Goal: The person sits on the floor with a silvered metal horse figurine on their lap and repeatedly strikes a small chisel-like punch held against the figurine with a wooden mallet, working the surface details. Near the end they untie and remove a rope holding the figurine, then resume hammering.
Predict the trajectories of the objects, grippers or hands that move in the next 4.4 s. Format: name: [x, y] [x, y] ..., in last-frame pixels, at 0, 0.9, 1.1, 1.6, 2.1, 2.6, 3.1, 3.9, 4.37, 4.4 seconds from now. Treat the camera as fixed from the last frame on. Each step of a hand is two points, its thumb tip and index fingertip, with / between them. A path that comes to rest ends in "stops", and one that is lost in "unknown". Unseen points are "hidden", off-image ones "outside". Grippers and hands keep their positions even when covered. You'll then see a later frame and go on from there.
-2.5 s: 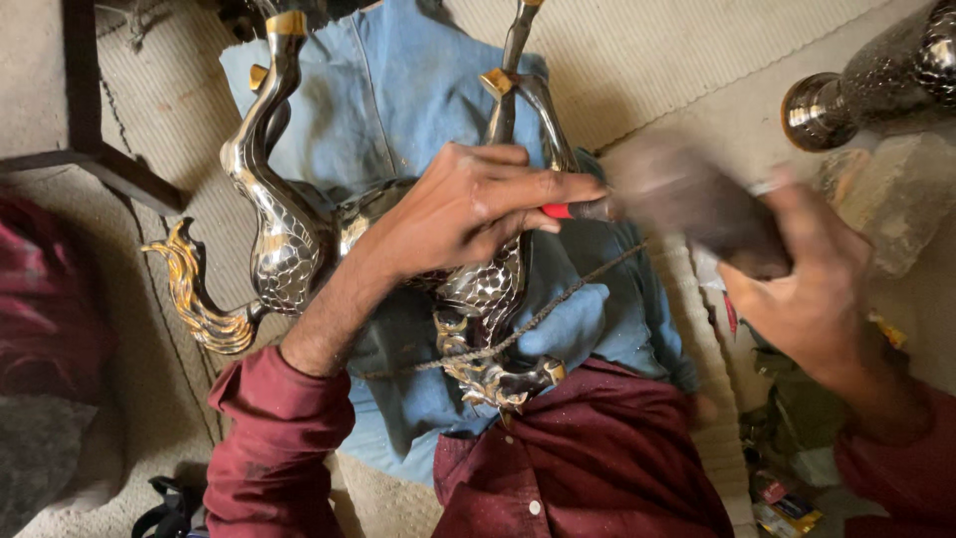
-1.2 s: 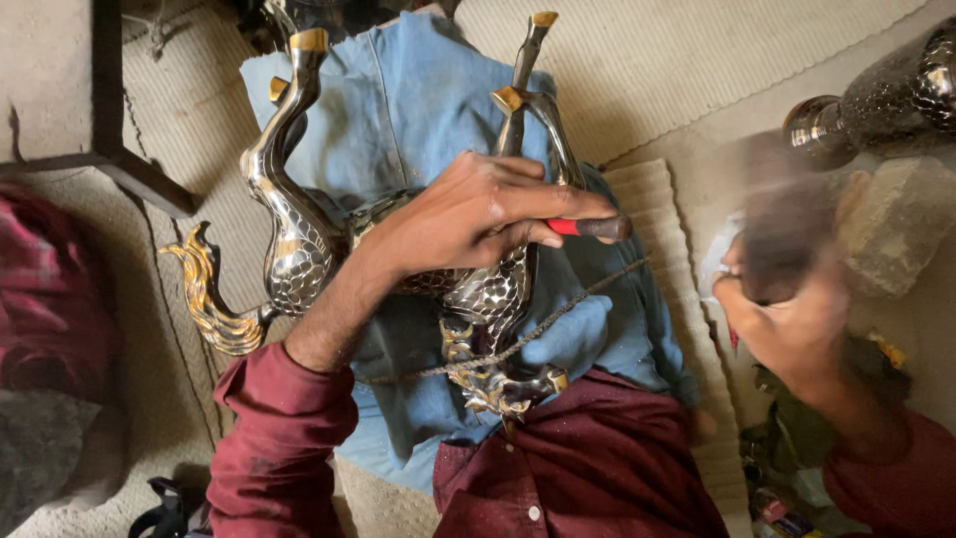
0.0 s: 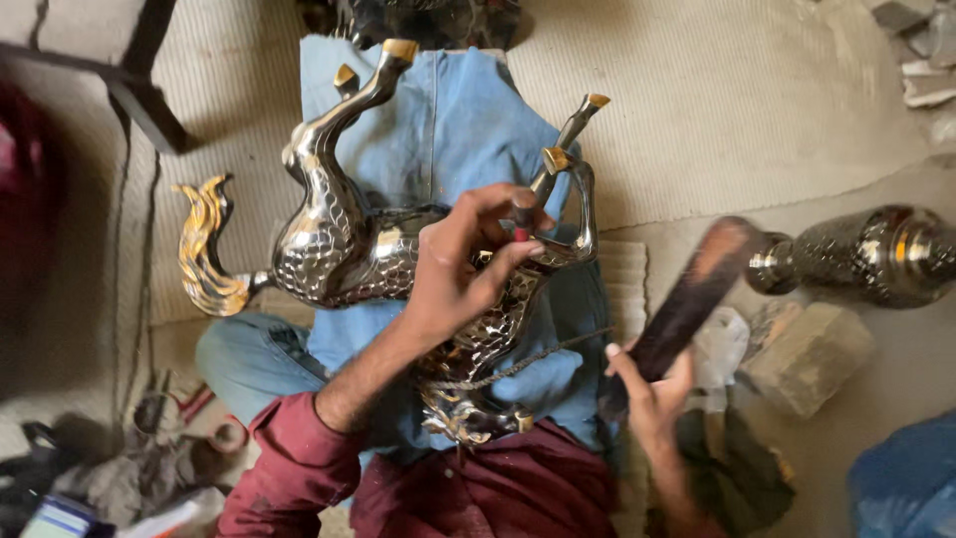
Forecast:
dark wooden mallet: [684, 314] [786, 131] [661, 220] [656, 218] [634, 234] [670, 217] [663, 243] [660, 226] [654, 180] [609, 214]
metal punch with red band: [521, 224] [546, 253] hidden hidden hidden [551, 260] [541, 252] [525, 239] [516, 238] [515, 253]
left hand: [534, 242]/[524, 194] [537, 266]/[546, 236] [533, 270]/[539, 237] [531, 271]/[541, 241] [536, 271]/[540, 244] [524, 276]/[538, 251] [533, 280]/[555, 245] [527, 253]/[527, 206] [519, 259]/[512, 230] [518, 261]/[512, 234]
right hand: [613, 344]/[641, 336] [744, 261]/[768, 201] [726, 268]/[712, 207] [724, 261]/[719, 186] [718, 254]/[699, 168] [725, 256]/[734, 172] [744, 262]/[721, 182] [758, 253]/[726, 176] [731, 241]/[695, 178] [734, 242]/[675, 180]

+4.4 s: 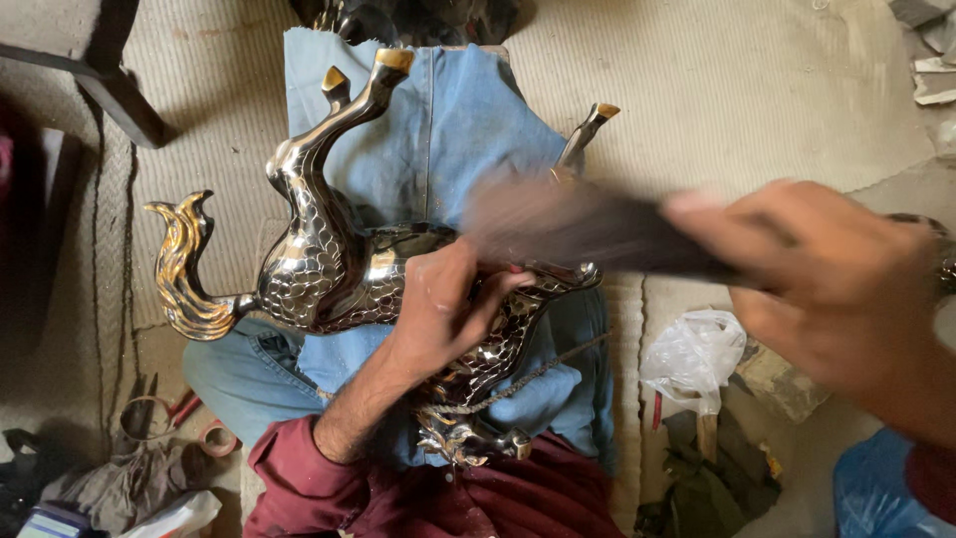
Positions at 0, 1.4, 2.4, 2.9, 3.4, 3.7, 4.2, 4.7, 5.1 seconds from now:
dark wooden mallet: [615, 235] [637, 217] [692, 315] [674, 332] [724, 315] [815, 237] [682, 182] [674, 152] [683, 165]
metal punch with red band: [515, 267] [524, 260] [491, 243] [584, 237] [555, 214] [571, 231] [569, 241] stops
left hand: [518, 276]/[512, 249] [527, 266]/[538, 229] [509, 262]/[486, 217] [589, 262]/[606, 199] [578, 239]/[552, 175] [586, 250]/[566, 190] [579, 258]/[565, 205] [581, 264]/[568, 213] [581, 263]/[568, 213]
right hand: [745, 267]/[688, 207] [761, 254]/[726, 189] [617, 333]/[637, 329] [598, 359]/[626, 343] [636, 360]/[656, 358] [716, 330]/[749, 312] [767, 269]/[760, 152] [785, 241]/[731, 139] [789, 240]/[746, 139]

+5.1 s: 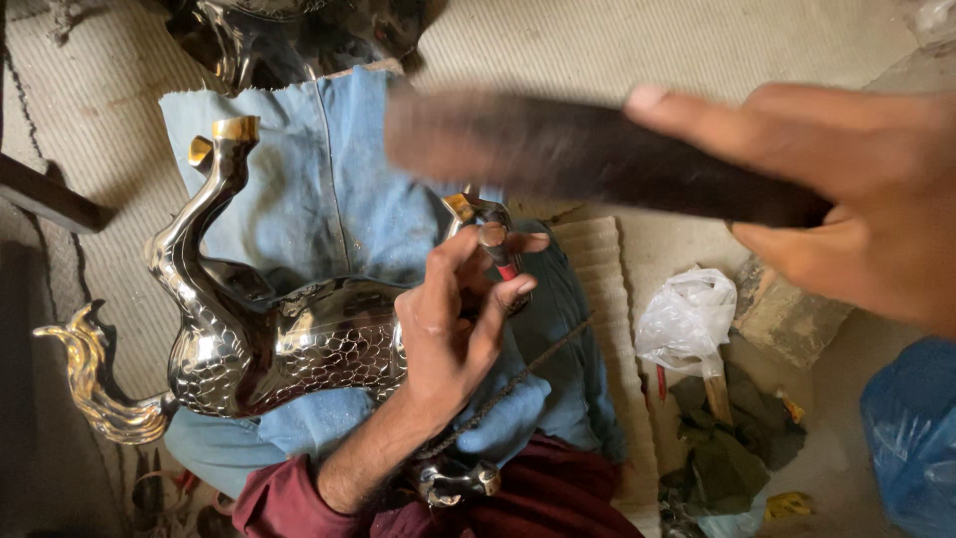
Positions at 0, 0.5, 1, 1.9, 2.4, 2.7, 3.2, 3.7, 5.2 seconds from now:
dark wooden mallet: [597, 154] [601, 139] [612, 185] [605, 185] [610, 170] [609, 138] [598, 203] stops
right hand: [729, 211]/[651, 118] [746, 198]/[642, 114] [742, 208]/[640, 140] [754, 218]/[645, 145] [745, 211]/[644, 134] [733, 212]/[628, 113] [736, 210]/[645, 118] [755, 215]/[647, 139] [723, 246]/[627, 174]

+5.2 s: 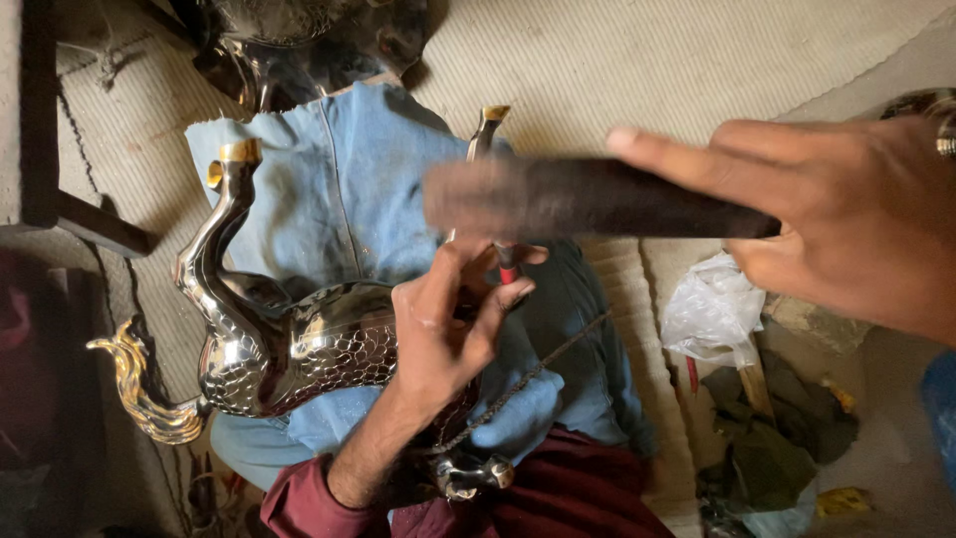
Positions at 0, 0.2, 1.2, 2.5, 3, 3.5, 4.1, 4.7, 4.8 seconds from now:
dark wooden mallet: [597, 197] [594, 207] [585, 206] [775, 197] [822, 169] [640, 178] [625, 185] [615, 196] [640, 137]
left hand: [518, 281]/[498, 236] [518, 278]/[496, 234] [515, 284]/[495, 230] [518, 282]/[496, 217] [516, 278]/[498, 221] [516, 280]/[502, 222] stops
right hand: [732, 227]/[623, 162] [723, 229]/[631, 154] [711, 238]/[632, 136] [665, 293]/[691, 281] [720, 256]/[739, 255] [721, 246]/[667, 146] [721, 245]/[662, 140] [716, 253]/[664, 138] [708, 251]/[663, 132]

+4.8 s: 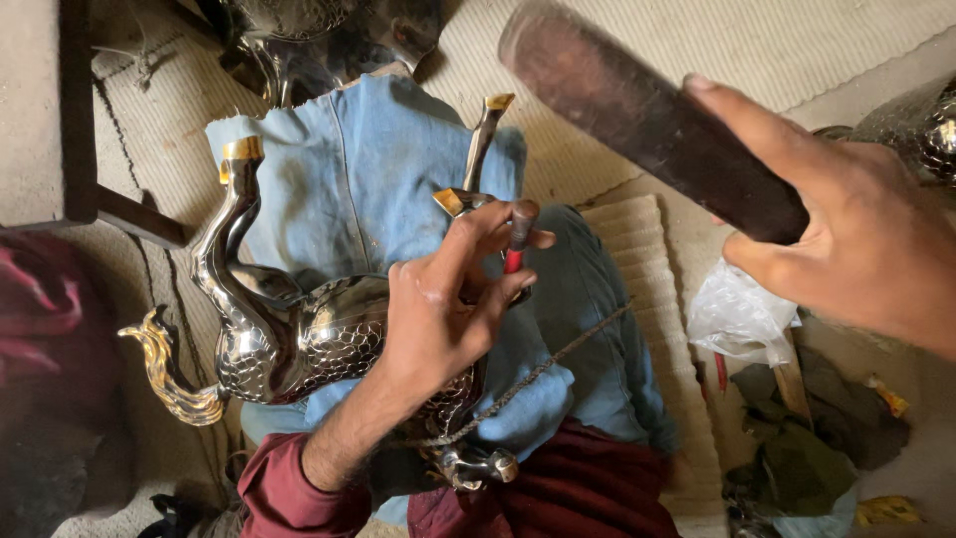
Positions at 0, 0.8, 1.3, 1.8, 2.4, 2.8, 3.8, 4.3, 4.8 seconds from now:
dark wooden mallet: [654, 123] [653, 145] [634, 201] [670, 158] [677, 208] [681, 224] [691, 224] [702, 233] [687, 255]
metal punch with red band: [515, 251] [515, 251] [515, 256] [519, 257] [525, 271] [526, 276] [532, 269] [534, 278] [532, 284]
left hand: [522, 279]/[510, 209] [523, 278]/[511, 212] [520, 278]/[511, 207] [516, 280]/[516, 219] [512, 288]/[522, 237] [518, 288]/[532, 241] [524, 286]/[534, 235] [521, 289]/[534, 252] [522, 296]/[538, 258]
right hand: [729, 243]/[679, 116] [728, 247]/[680, 117] [738, 259]/[681, 139] [745, 255]/[693, 143] [749, 270]/[728, 168] [757, 283]/[737, 182] [761, 287]/[750, 191] [779, 299]/[734, 210] [790, 297]/[769, 210]

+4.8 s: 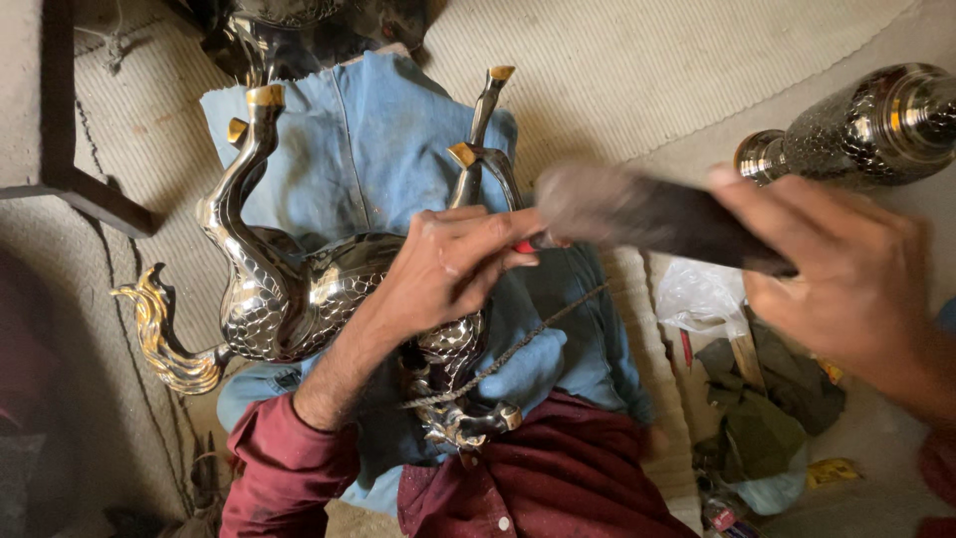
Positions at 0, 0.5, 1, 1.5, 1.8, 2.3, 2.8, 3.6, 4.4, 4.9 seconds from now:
dark wooden mallet: [665, 218] [644, 212] [661, 287] [733, 213] [818, 192] [604, 176] [606, 183] [629, 180] [654, 162] [699, 131]
metal punch with red band: [530, 244] [515, 237] [488, 213] [516, 228] [511, 230] [513, 230] [517, 236] [517, 232] stops
left hand: [520, 258]/[538, 216] [522, 250]/[532, 213] [500, 240]/[490, 168] [515, 248]/[532, 177] [510, 249]/[528, 185] [509, 255]/[528, 190] [514, 261]/[534, 200] [513, 258]/[530, 199] [515, 255]/[525, 190] [512, 252]/[525, 182]
right hand: [752, 253]/[735, 169] [727, 260]/[698, 184] [576, 313]/[620, 281] [651, 289]/[691, 261] [701, 257]/[781, 190] [666, 241]/[671, 151] [678, 247]/[672, 160] [682, 243]/[672, 153] [685, 249]/[683, 160] [689, 240]/[709, 133]

